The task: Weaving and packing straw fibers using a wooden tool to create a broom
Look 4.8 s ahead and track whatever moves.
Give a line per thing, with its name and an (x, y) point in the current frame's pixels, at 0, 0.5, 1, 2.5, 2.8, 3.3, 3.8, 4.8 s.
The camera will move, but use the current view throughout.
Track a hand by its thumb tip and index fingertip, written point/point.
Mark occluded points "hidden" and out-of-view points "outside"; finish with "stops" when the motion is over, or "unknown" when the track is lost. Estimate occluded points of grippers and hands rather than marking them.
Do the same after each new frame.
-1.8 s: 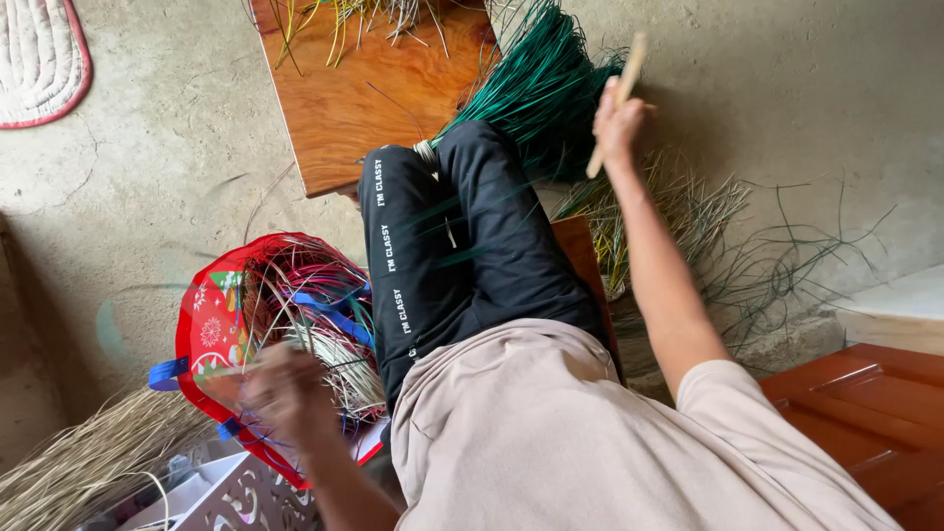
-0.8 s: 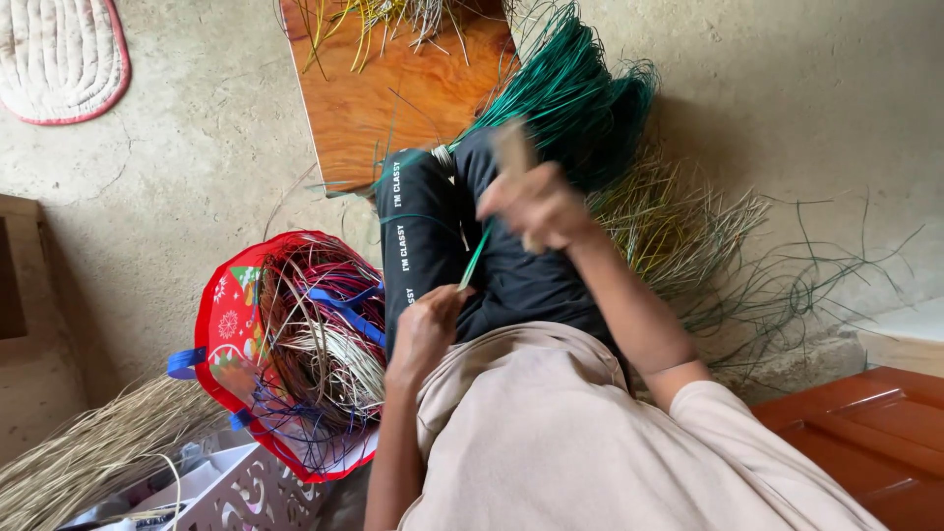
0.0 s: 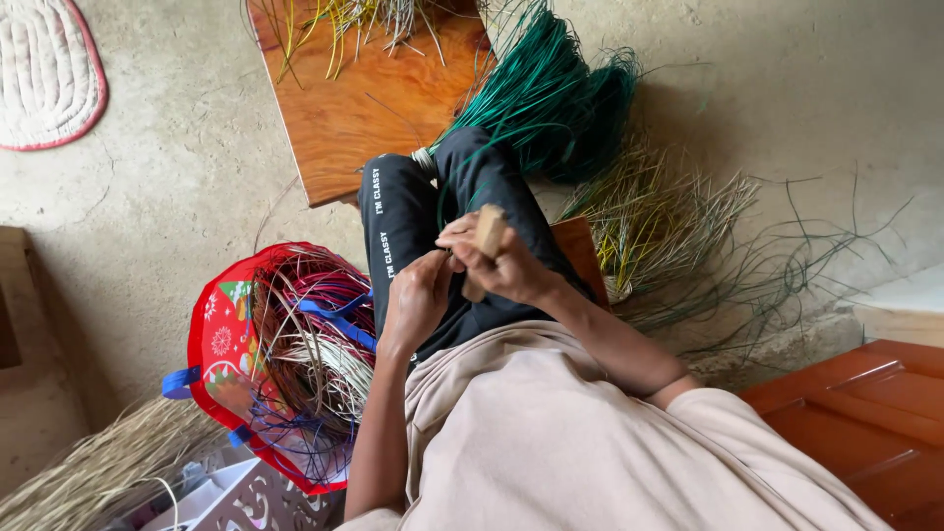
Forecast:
flat wooden stick: (482, 251) (475, 210) (642, 125) (667, 117) (621, 163) (514, 254) (491, 275) (450, 275)
few green straw strands: (445, 214) (464, 242) (391, 249) (414, 250) (351, 195) (435, 226) (443, 231) (432, 230)
left hand: (451, 261)/(454, 274) (474, 282)/(454, 314) (100, 398)/(129, 412) (66, 458)/(117, 480) (327, 282)/(349, 265) (427, 275)/(442, 281) (442, 293)/(450, 292) (447, 300)/(445, 340)
right hand: (459, 244)/(441, 245) (456, 200)/(464, 220) (638, 93)/(627, 118) (668, 87)/(641, 118) (611, 137)/(597, 141) (480, 253)/(477, 270) (464, 286)/(449, 286) (422, 280)/(443, 298)

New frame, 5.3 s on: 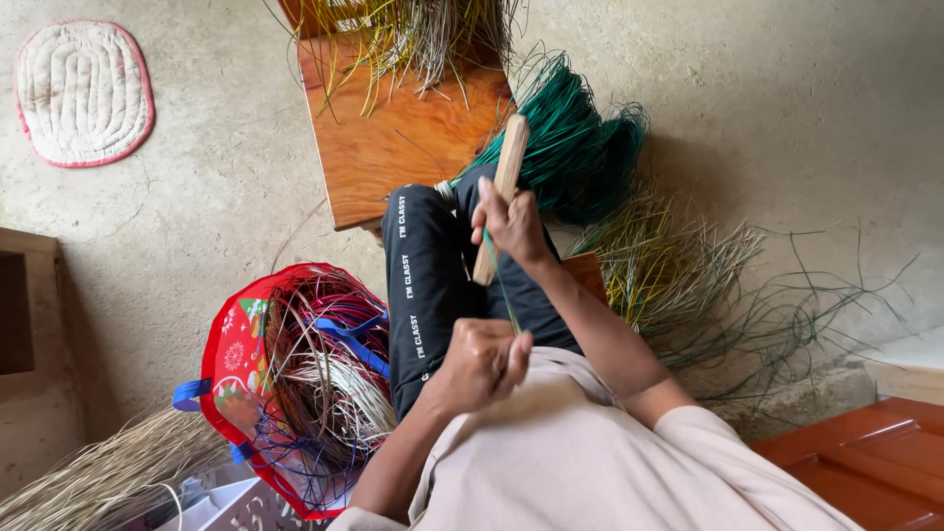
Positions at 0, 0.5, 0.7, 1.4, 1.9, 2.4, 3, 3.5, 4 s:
flat wooden stick: (500, 199) (604, 170) (556, 177) (514, 201) (630, 190) (671, 177) (462, 288) (606, 137) (689, 160)
few green straw strands: (496, 265) (450, 251) (445, 233) (449, 219) (391, 273) (440, 240) (380, 241) (429, 258) (428, 246)
left hand: (523, 342)/(500, 378) (57, 445)/(74, 414) (326, 273)/(332, 245) (500, 260)/(497, 273) (270, 308)/(294, 317) (242, 300)/(253, 300) (423, 282)/(438, 296) (324, 337)/(332, 335) (175, 357)/(181, 351)
right hand: (484, 184)/(478, 231) (600, 151)/(595, 178) (538, 167)/(549, 194) (491, 189)/(503, 225) (620, 174)/(617, 199) (666, 162)/(649, 179) (430, 280)/(405, 271) (596, 121)/(574, 143) (697, 139)/(664, 161)

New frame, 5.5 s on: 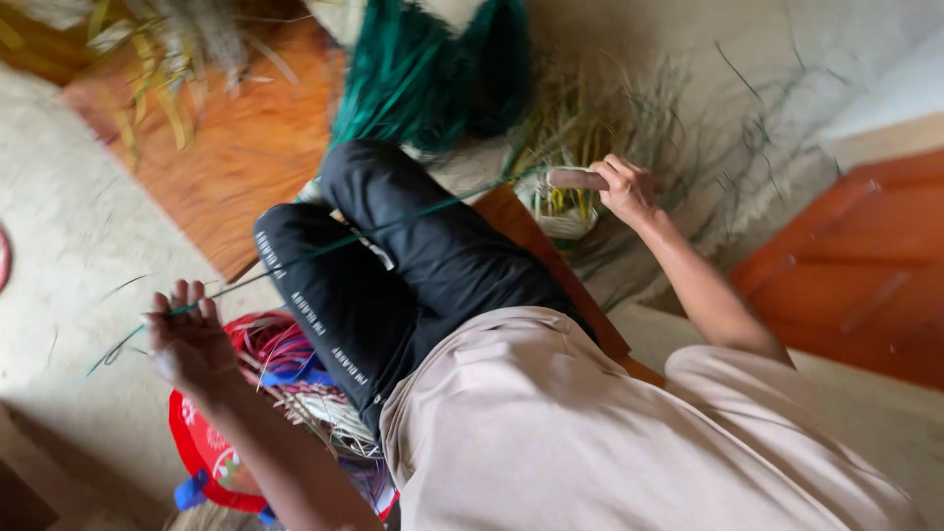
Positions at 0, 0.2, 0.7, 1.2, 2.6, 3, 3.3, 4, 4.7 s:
flat wooden stick: (597, 180) (725, 180) (596, 244) (345, 110) (362, 87) (376, 67) (373, 76) (345, 144) (326, 148)
few green straw strands: (369, 233) (758, 109) hidden hidden hidden hidden hidden hidden hidden
left hand: (147, 313)/(162, 295) (246, 274)/(281, 246) (347, 271)/(359, 259) (327, 277)/(338, 260) (323, 284)/(334, 267) (322, 283)/(333, 266) (328, 278)/(335, 264) (342, 281)/(342, 265) (353, 282)/(352, 266)
right hand: (607, 174)/(599, 169) (713, 171)/(705, 175) (578, 236)/(586, 241) (345, 112)/(342, 111) (357, 78)/(346, 77) (374, 62)/(359, 54) (375, 69)/(345, 58) (347, 146)/(339, 145) (322, 140)/(310, 139)

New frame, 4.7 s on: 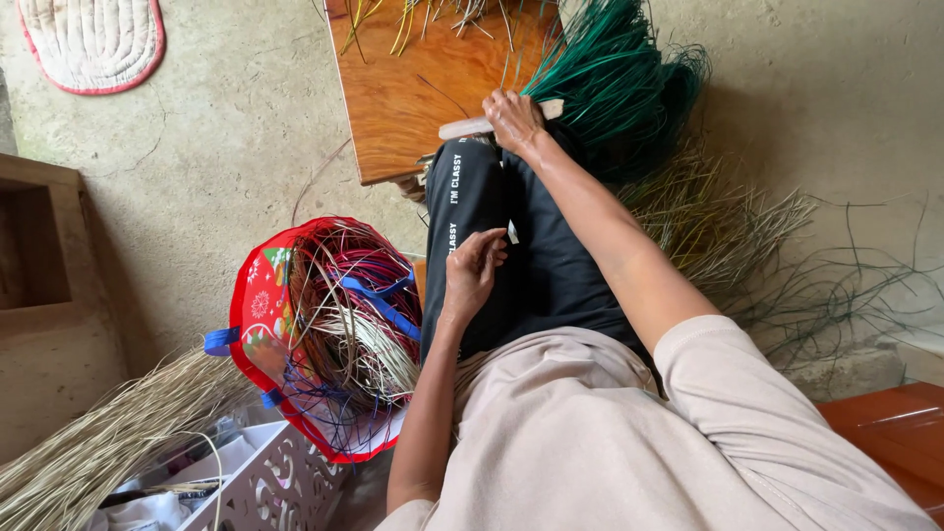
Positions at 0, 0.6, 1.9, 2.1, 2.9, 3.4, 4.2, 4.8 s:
flat wooden stick: (501, 121) (514, 126) (521, 115) (542, 113) (542, 223) (535, 209) (562, 233) (577, 232)
few green straw strands: (528, 81) (541, 88) (489, 133) (493, 132) (457, 183) (526, 165) (513, 155) (532, 160)
left hand: (497, 247)/(505, 233) (484, 250)/(494, 231) (449, 168)/(413, 143) (436, 150)/(438, 145) (384, 223)/(383, 227) (539, 247)/(539, 246) (535, 224)/(534, 215) (540, 225)/(548, 217)
right hand: (502, 112)/(493, 107) (509, 120)/(506, 119) (526, 127)/(539, 121) (536, 128)/(546, 124) (528, 218)/(523, 208) (521, 215)/(532, 233) (544, 239)/(553, 258) (545, 240)/(551, 253)

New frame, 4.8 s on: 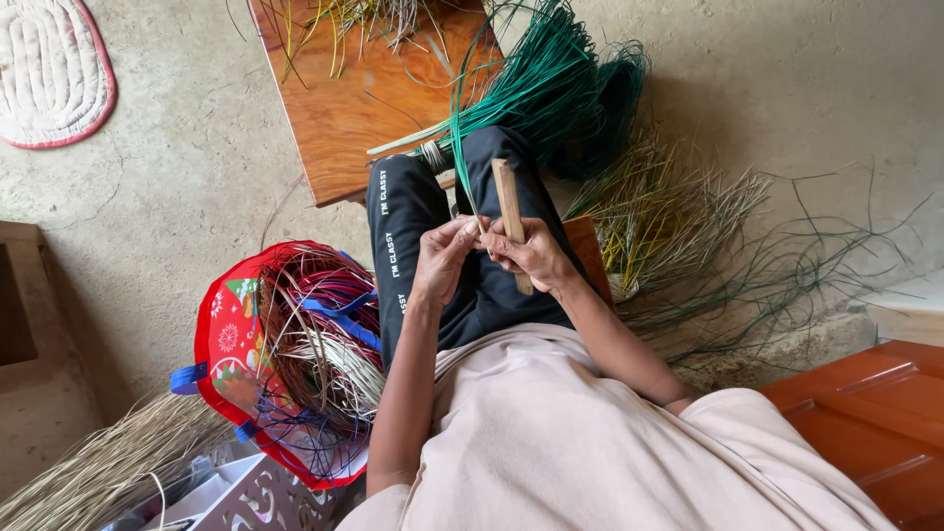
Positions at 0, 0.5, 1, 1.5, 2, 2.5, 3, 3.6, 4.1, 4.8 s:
left hand: (477, 223)/(486, 216) (468, 224)/(477, 220) (479, 227)/(482, 230) (473, 222)/(479, 226) (479, 226)/(481, 233) (480, 223)/(482, 228) (481, 228)/(479, 231) (479, 228)/(480, 235) (471, 217)/(472, 223) (468, 207)/(472, 211)

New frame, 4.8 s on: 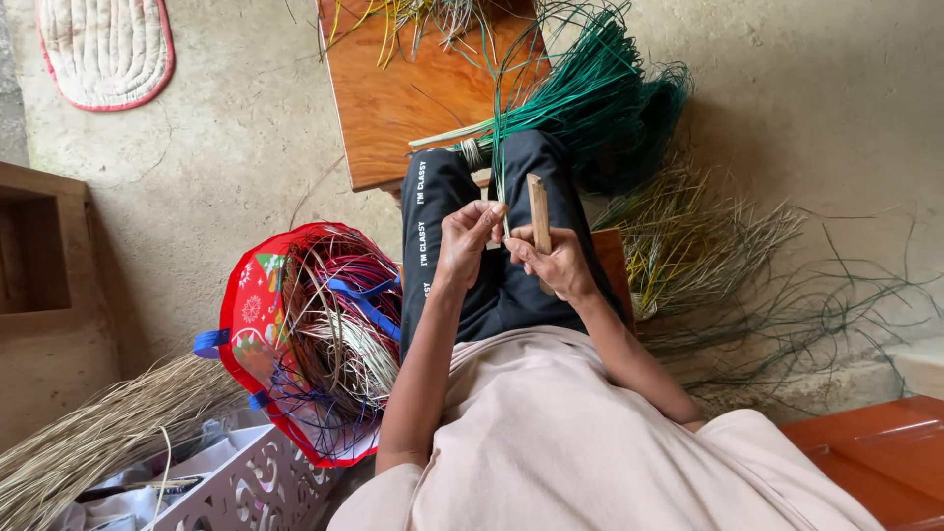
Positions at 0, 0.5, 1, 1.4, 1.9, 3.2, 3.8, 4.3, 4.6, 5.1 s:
flat wooden stick: (541, 232) (539, 232) (549, 218) (547, 214) (529, 226) (528, 235) (533, 237) (523, 233) (534, 225) (535, 230)
few green straw strands: (499, 150) (504, 157) (511, 159) (526, 165) (517, 166) (488, 178) (491, 177) (503, 166) (509, 168) (512, 173)
left hand: (503, 205)/(506, 209) (511, 225)/(509, 216) (515, 231)/(511, 221) (512, 238)/(510, 227) (502, 236)/(504, 230) (504, 232)/(501, 231) (509, 237)/(508, 235) (498, 223)/(502, 231) (502, 237)/(500, 240) (500, 245)/(502, 241)
right hand: (505, 241)/(510, 249) (513, 236)/(514, 252) (519, 226)/(522, 227) (515, 227)/(519, 225) (512, 236)/(512, 235) (510, 235)/(512, 246) (508, 238)/(516, 257) (508, 234)/(517, 247) (508, 231)/(515, 242) (508, 241)/(511, 245)

